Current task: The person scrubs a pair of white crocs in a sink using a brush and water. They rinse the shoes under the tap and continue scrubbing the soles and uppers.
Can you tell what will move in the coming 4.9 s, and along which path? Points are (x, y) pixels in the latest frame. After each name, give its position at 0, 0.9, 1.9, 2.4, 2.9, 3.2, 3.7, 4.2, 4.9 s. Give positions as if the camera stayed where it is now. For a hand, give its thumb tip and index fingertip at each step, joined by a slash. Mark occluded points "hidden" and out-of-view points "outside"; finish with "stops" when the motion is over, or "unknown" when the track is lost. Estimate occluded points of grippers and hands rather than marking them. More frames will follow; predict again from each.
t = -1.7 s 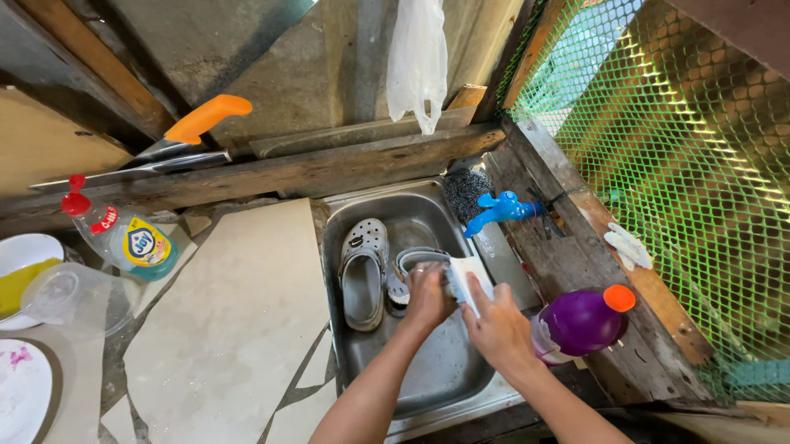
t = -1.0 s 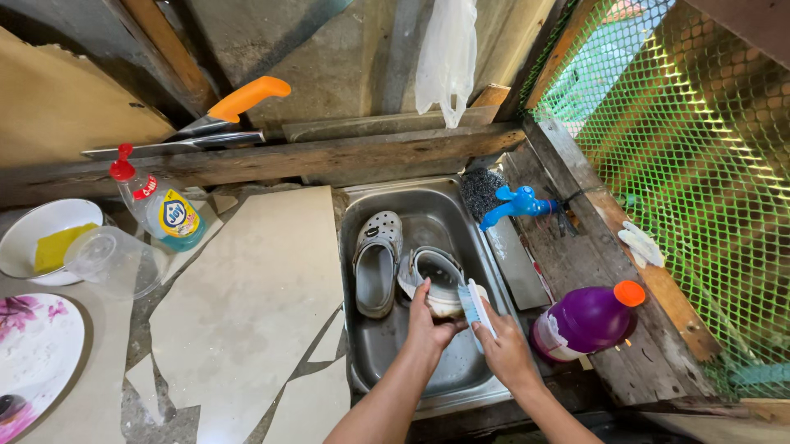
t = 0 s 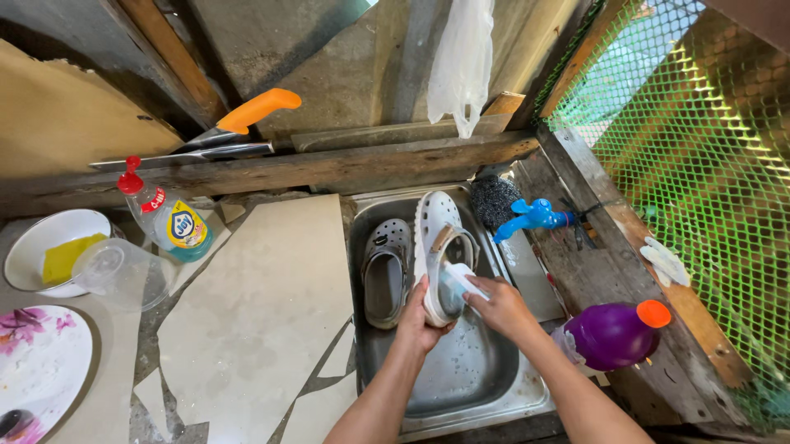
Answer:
white and blue scrub brush: (462, 281) (450, 265) (464, 266) (466, 262) (454, 278) (462, 258) (462, 276) (452, 288) (456, 281)
left hand: (422, 277)/(434, 278) (419, 273)/(437, 280) (432, 278)/(436, 277) (438, 275)/(456, 285) (431, 270)/(450, 278) (434, 269)/(447, 277) (435, 268)/(431, 267) (426, 259)/(420, 258) (425, 266)/(439, 278)
right hand: (469, 300)/(469, 280) (455, 282)/(453, 261) (453, 291)/(462, 264) (462, 265)/(469, 250) (457, 282)/(462, 267) (457, 262)/(464, 246) (464, 297)/(461, 267) (453, 305)/(449, 279) (458, 301)/(456, 276)

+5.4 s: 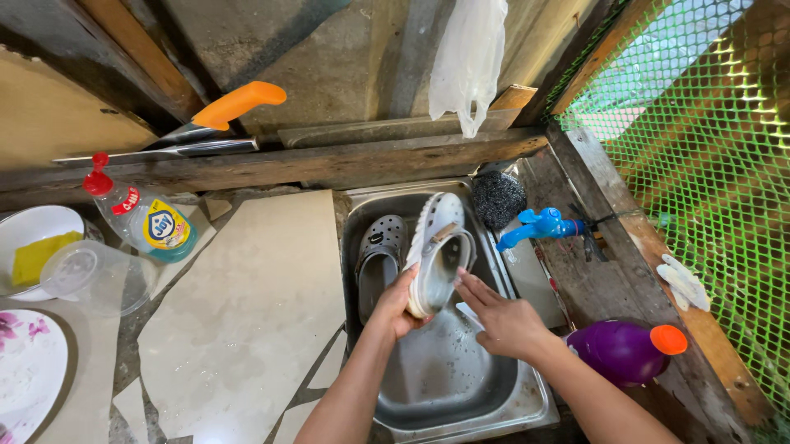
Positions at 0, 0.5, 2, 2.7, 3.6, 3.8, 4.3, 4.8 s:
white croc clog: (439, 253) (445, 254) (445, 281) (453, 280) (449, 272) (443, 275) stops
white and blue scrub brush: (470, 314) (455, 324) hidden (469, 282) (458, 301) (463, 310) (457, 278) (467, 269)
left hand: (414, 264)/(425, 272) (415, 265)/(436, 277) (429, 284)/(452, 301) (444, 281)/(455, 300) (437, 277)/(439, 292) (427, 275)/(430, 292) (436, 314)/(426, 284) (437, 323)/(416, 285)
right hand: (489, 336)/(465, 282) (467, 341)/(450, 306) (446, 278)/(454, 271) (463, 281)/(466, 273) (461, 319)/(457, 296) (470, 323)/(463, 308) (468, 301)/(460, 274) (472, 286)/(472, 267)

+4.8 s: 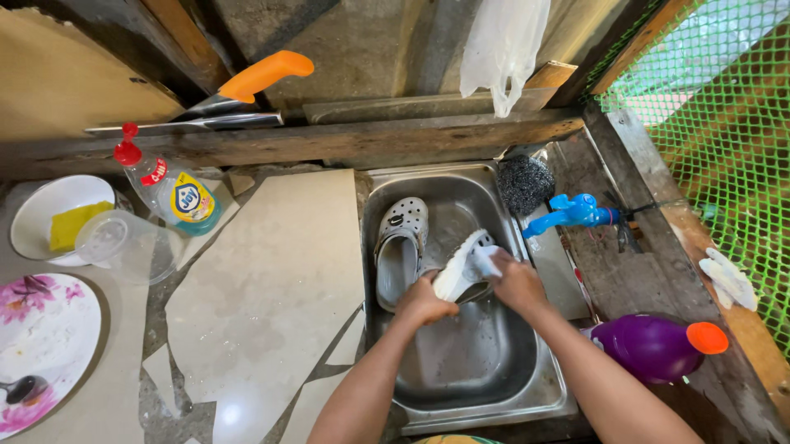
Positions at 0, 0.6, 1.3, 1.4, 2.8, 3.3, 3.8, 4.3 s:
white croc clog: (462, 268) (459, 277) (451, 285) (448, 289) (456, 278) (457, 279) (469, 286) (473, 293)
white and blue scrub brush: (486, 260) (461, 268) (444, 269) (472, 257) (473, 264) (472, 259) (495, 259) (493, 273)
left hand: (454, 313)/(434, 274) (449, 322)/(436, 277) (435, 327)/(430, 280) (434, 322)/(424, 281) (452, 301)/(434, 258) (442, 295)/(433, 269) (447, 282)/(454, 260) (467, 280)/(468, 262)
right hand: (491, 277)/(492, 258) (467, 288)/(464, 260) (459, 295)/(451, 268) (475, 274)/(477, 249) (477, 282)/(480, 255) (474, 277)/(478, 250) (495, 275)/(505, 247) (495, 305)/(496, 268)

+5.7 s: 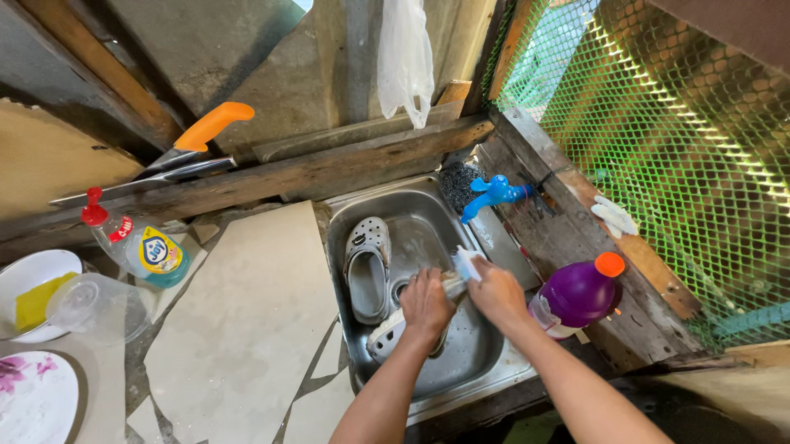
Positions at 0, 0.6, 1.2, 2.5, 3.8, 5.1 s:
white croc clog: (405, 322) (399, 328) (450, 276) (426, 320) (414, 283) (403, 286)
white and blue scrub brush: (468, 264) (461, 275) (482, 284) (436, 283) (407, 286) (449, 276)
left hand: (445, 295)/(439, 277) (450, 296)/(441, 279) (442, 269)/(434, 246) (415, 314)/(402, 304) (409, 323)/(394, 293) (391, 263)/(410, 278)
right hand: (471, 278)/(472, 255) (465, 301)/(468, 270) (483, 297)/(487, 279) (442, 294)/(438, 276) (420, 306)/(411, 285) (459, 277)/(450, 276)

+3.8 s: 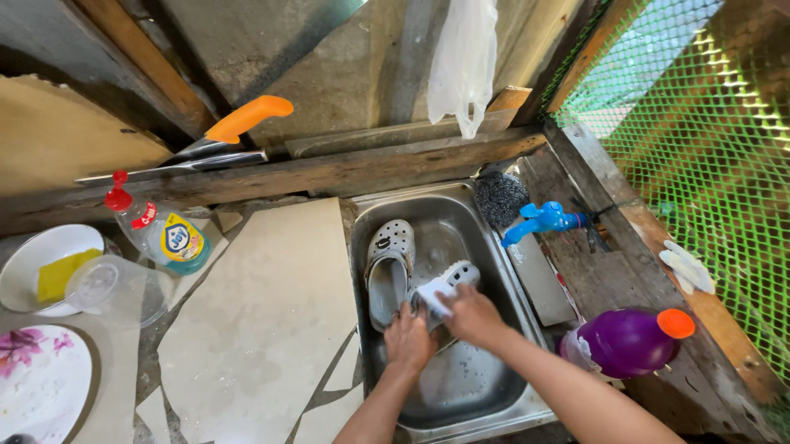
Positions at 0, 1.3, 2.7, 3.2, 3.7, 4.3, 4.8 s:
white croc clog: (444, 294) (428, 290) (445, 258) (438, 281) (436, 293) (445, 279) (447, 280)
white and blue scrub brush: (436, 295) (482, 290) (489, 273) (485, 305) (465, 309) (479, 294) (484, 292)
left hand: (435, 336)/(422, 302) (419, 266)/(436, 283) (433, 263)/(440, 254) (411, 285)/(420, 271) (450, 299)/(449, 312) (431, 287)/(453, 285) (438, 287)/(461, 286)
right hand: (447, 318)/(440, 294) (494, 293)/(483, 290) (493, 296)/(495, 267) (484, 321)/(482, 306) (466, 324)/(461, 315) (479, 315)/(483, 288) (480, 315)/(487, 286)

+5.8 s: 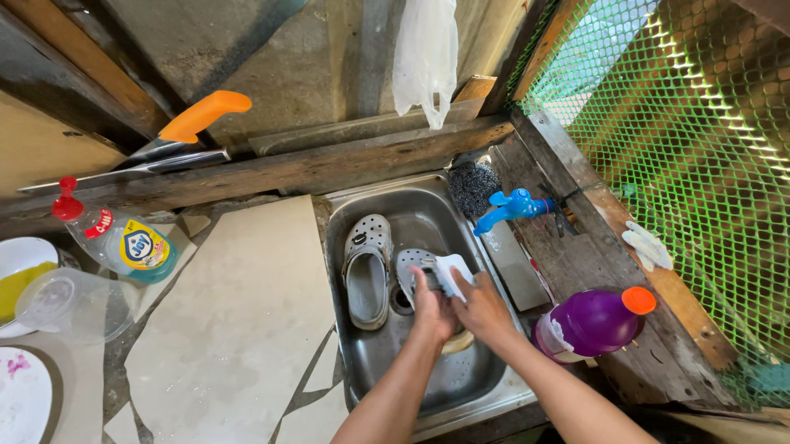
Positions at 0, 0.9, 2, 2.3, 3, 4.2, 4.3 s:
white and blue scrub brush: (452, 275) (457, 277) (469, 265) (458, 266) (458, 269) (449, 275) (445, 274)
left hand: (413, 273)/(450, 270) (429, 282)/(457, 278) (413, 265)/(440, 258) (420, 265)/(438, 260) (411, 270)/(432, 264) (397, 271)/(414, 261) (410, 261)/(415, 258)
right hand: (455, 301)/(454, 269) (457, 300)/(459, 271) (469, 285)/(476, 255) (461, 288)/(464, 256) (457, 288)/(462, 261) (450, 292)/(454, 267) (447, 292)/(452, 266)

